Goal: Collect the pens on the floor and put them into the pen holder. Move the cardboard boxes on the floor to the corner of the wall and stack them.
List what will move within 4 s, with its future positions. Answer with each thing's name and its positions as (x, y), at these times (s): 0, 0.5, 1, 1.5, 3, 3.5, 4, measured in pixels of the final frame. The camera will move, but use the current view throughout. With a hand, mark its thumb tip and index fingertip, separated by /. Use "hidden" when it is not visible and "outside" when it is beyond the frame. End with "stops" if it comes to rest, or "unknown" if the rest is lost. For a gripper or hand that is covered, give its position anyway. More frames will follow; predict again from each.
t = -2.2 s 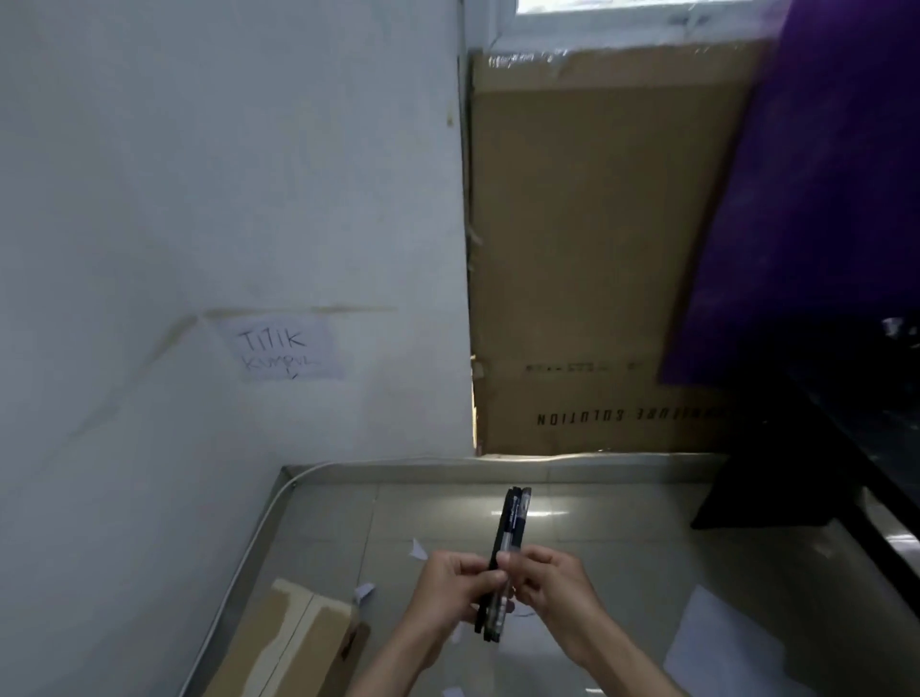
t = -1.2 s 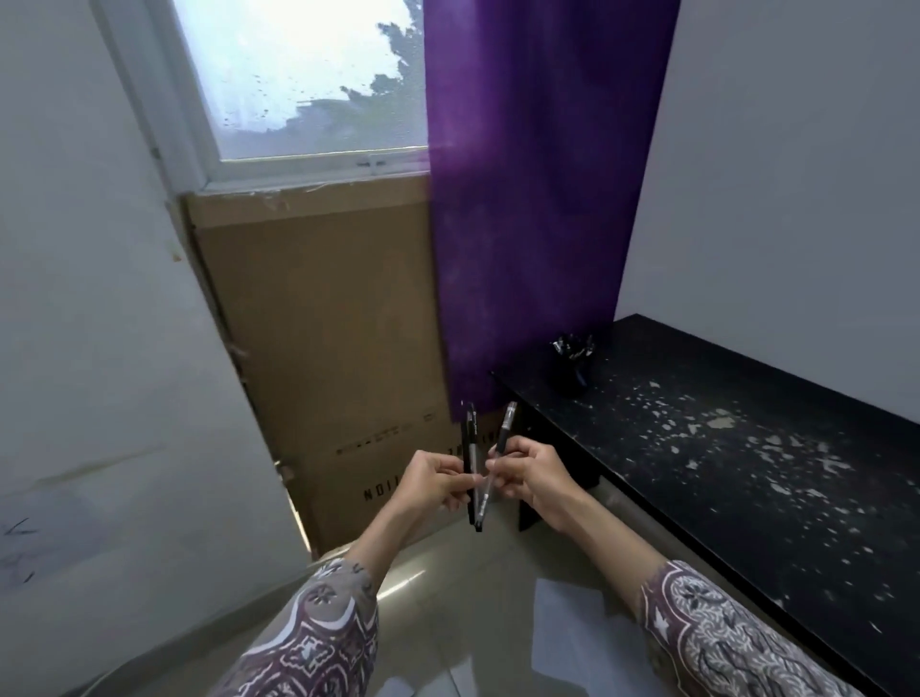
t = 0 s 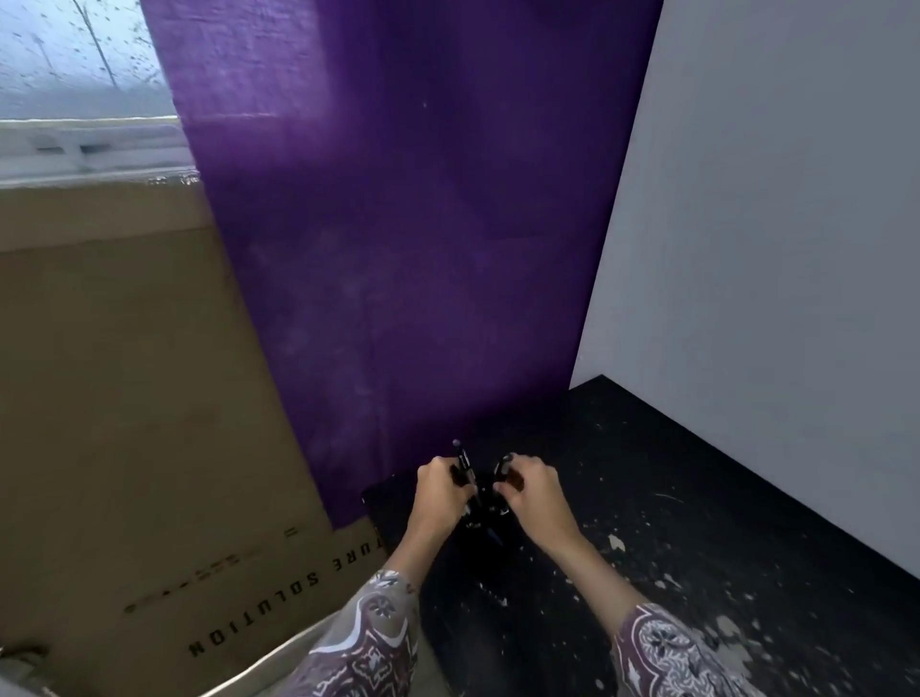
black pens: (466, 471) (469, 481) (459, 498) (462, 480) outside outside hidden
clear pen with black cap: (502, 471) (493, 482) (496, 504) (478, 484) outside outside hidden
left hand: (469, 484)/(475, 489) (478, 478)/(474, 471) (460, 529)/(435, 472) (468, 489)/(466, 460) unknown
right hand: (495, 482)/(493, 478) (494, 475)/(488, 461) (516, 516)/(519, 465) (480, 497)/(471, 460) outside unknown

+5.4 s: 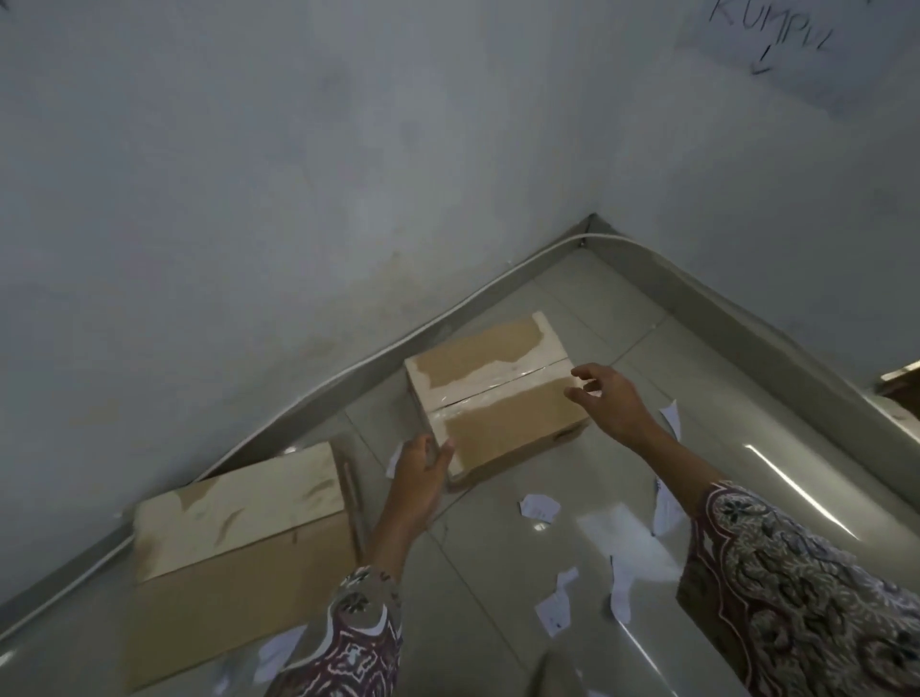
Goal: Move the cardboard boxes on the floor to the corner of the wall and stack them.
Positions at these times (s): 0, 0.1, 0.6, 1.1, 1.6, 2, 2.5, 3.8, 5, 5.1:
cardboard box with pale center seam: (497, 395) (497, 395) (502, 421) (510, 427) (571, 398) (612, 355) (612, 327) (595, 360) stops
cardboard box with one pale flap: (241, 560) (241, 560) (241, 560) (241, 560) (241, 560) hidden hidden hidden (289, 594) (290, 598)
left hand: (452, 438)/(446, 444) (451, 439)/(438, 436) (449, 439)/(434, 430) (456, 449)/(444, 433) (508, 374)/(502, 362) (575, 340)/(561, 312) (573, 311)/(561, 293) (541, 299)/(519, 290) (240, 566)/(230, 550) (217, 589)/(206, 575)
right hand: (567, 389)/(572, 375) (569, 396)/(573, 380) (579, 402)/(584, 388) (578, 403)/(575, 398) (640, 383)/(632, 380) (681, 344)/(674, 343) (672, 328)/(670, 323) (636, 343)/(660, 329) (346, 528)/(342, 493) (345, 536)/(343, 499)

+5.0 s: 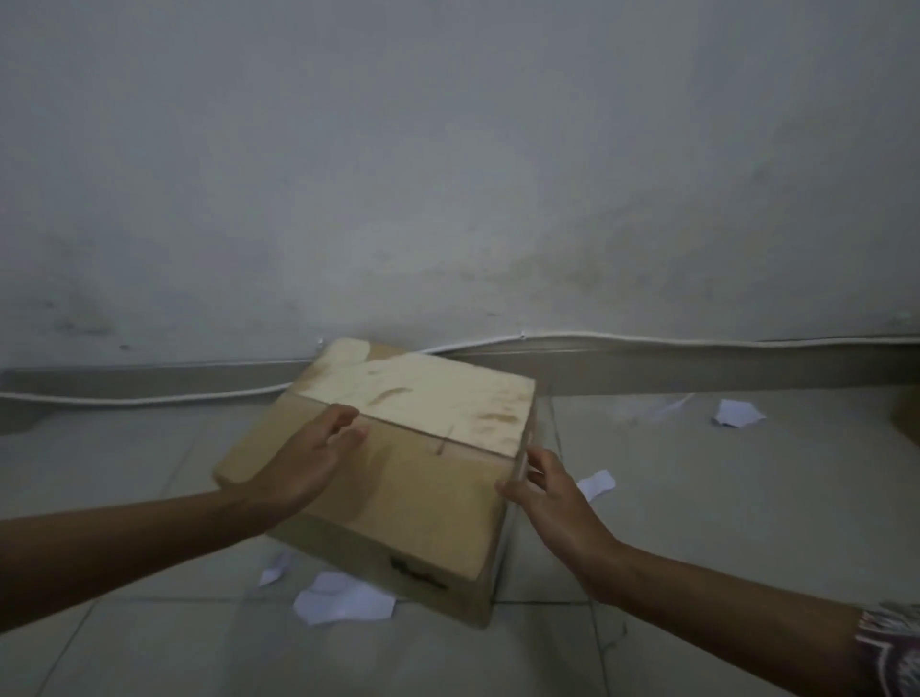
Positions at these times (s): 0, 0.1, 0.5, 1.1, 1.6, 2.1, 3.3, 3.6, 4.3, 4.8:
cardboard box with one pale flap: (391, 467) (391, 473) (394, 476) (390, 473) (427, 441) (640, 421) outside outside outside outside
left hand: (362, 421)/(364, 407) (327, 427)/(329, 414) (258, 439)/(228, 425) (276, 416)/(265, 429) (309, 333)/(303, 347) (548, 282)/(531, 290) outside outside outside outside
right hand: (497, 472)/(513, 434) (488, 483)/(510, 445) (462, 498)/(488, 471) (452, 479)/(482, 447) (554, 380)/(538, 383) (869, 358)/(827, 370) outside outside outside outside

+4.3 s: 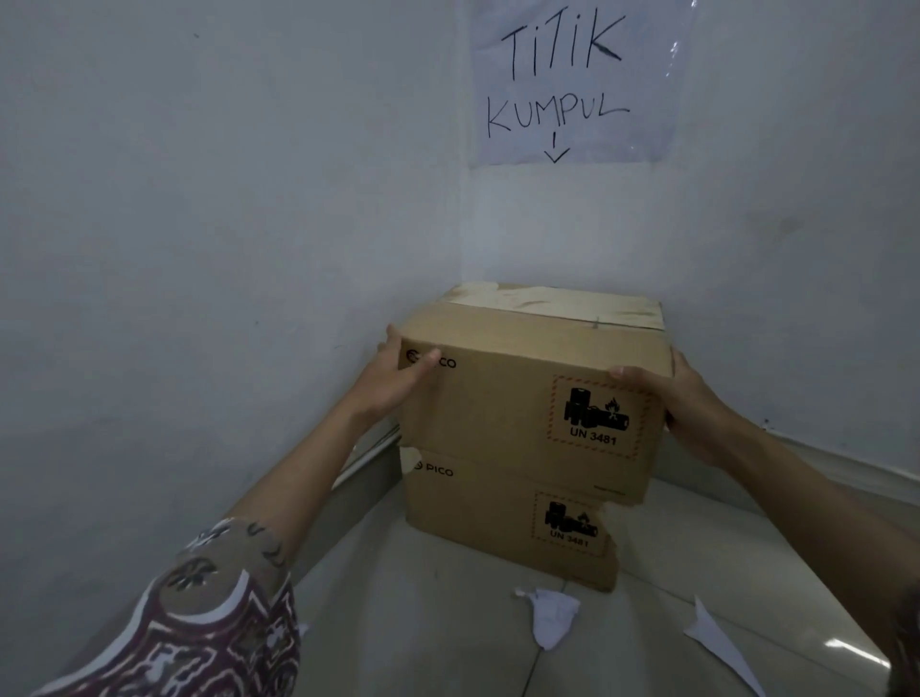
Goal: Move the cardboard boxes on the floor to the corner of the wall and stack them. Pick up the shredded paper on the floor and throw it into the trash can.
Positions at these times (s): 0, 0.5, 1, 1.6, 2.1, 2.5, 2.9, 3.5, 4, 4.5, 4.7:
paper scrap with thin tail: (552, 615) (552, 615) (552, 615) (555, 611) (523, 616) outside outside outside outside (351, 688) (417, 667)
wide paper scrap: (279, 645) (279, 645) (279, 645) (279, 645) (279, 645) (279, 645) (279, 645) (273, 656) (294, 666) (530, 609) (625, 606)
left hand: (442, 346)/(393, 322) (339, 499)/(325, 460) outside (296, 695)/(291, 690) (314, 681)/(319, 685) outside outside outside outside outside (422, 675)/(410, 685)
right hand: (608, 371)/(625, 339) (582, 472)/(585, 459) (434, 663)/(471, 608) (565, 623)/(568, 620) (530, 633)/(522, 615) outside (277, 673)/(267, 674) (272, 660)/(283, 598) (315, 649)/(311, 650) (549, 626)/(557, 629) (644, 624)/(664, 639)

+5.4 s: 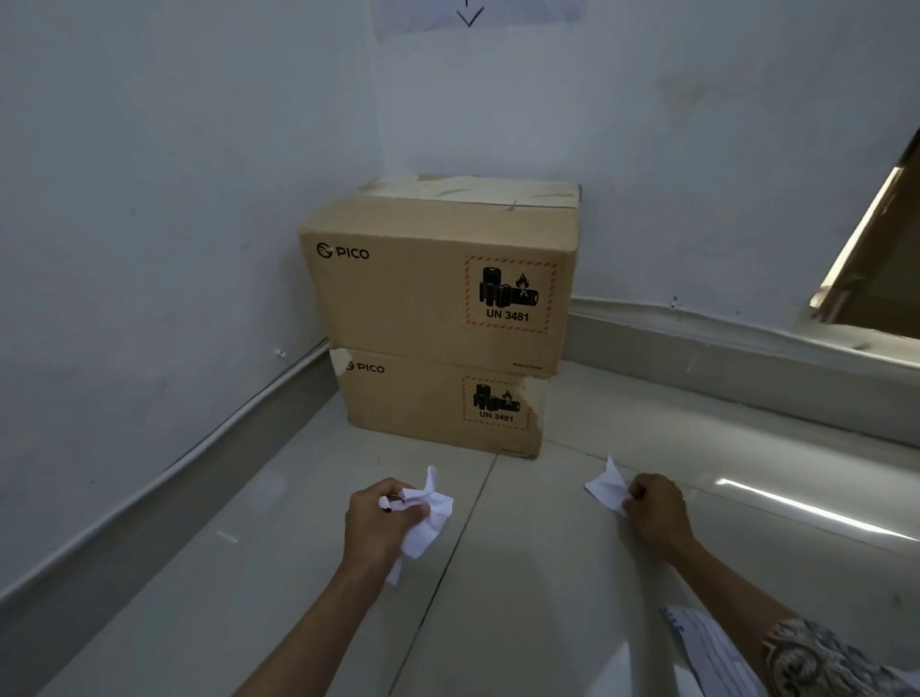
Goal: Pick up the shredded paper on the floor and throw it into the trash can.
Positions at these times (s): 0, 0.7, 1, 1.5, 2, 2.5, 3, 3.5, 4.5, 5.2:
paper scrap with thin tail: (424, 517) (481, 516) (584, 528) outside hidden hidden hidden hidden hidden hidden
wide paper scrap: (607, 492) (597, 518) (776, 561) hidden hidden hidden hidden hidden hidden hidden
pointed triangular paper scrap: (614, 474) (603, 485) (752, 506) hidden hidden hidden hidden hidden hidden hidden
left hand: (425, 508)/(416, 510) (476, 507)/(471, 495) (569, 514)/(564, 509) outside unknown
right hand: (633, 509)/(632, 506) (637, 526)/(635, 546) (860, 621)/(840, 580) unknown

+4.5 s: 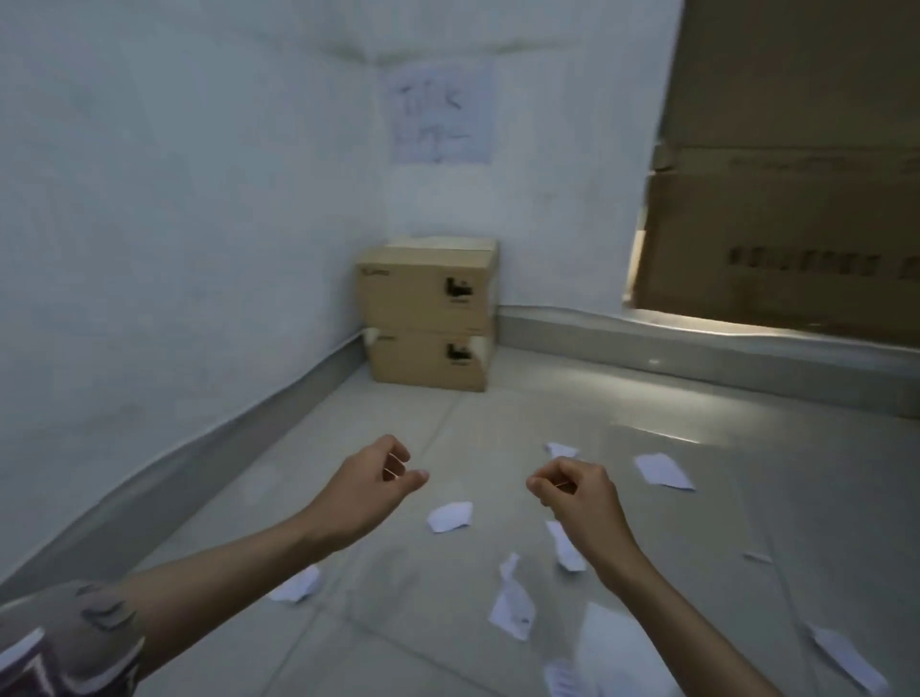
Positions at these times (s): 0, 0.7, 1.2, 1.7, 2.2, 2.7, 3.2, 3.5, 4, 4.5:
tiny paper scrap: hidden outside outside outside outside outside outside outside outside (130, 662)
large long paper scrap: hidden outside outside outside outside outside (124, 660) (116, 660) (77, 680) (148, 624)
curved paper scrap: (295, 585) (295, 585) (295, 585) (295, 585) (295, 585) (295, 585) (295, 585) (279, 593) (247, 565) (249, 570)
left hand: (428, 463)/(415, 458) outside outside outside outside outside (119, 683)/(114, 683) (113, 678)/(109, 677) outside (142, 640)/(139, 640)
right hand: (530, 481)/(528, 492) (208, 642)/(205, 653) outside outside outside outside (256, 572)/(272, 550) (278, 605)/(287, 593) (248, 566)/(249, 553) (251, 571)/(257, 563)

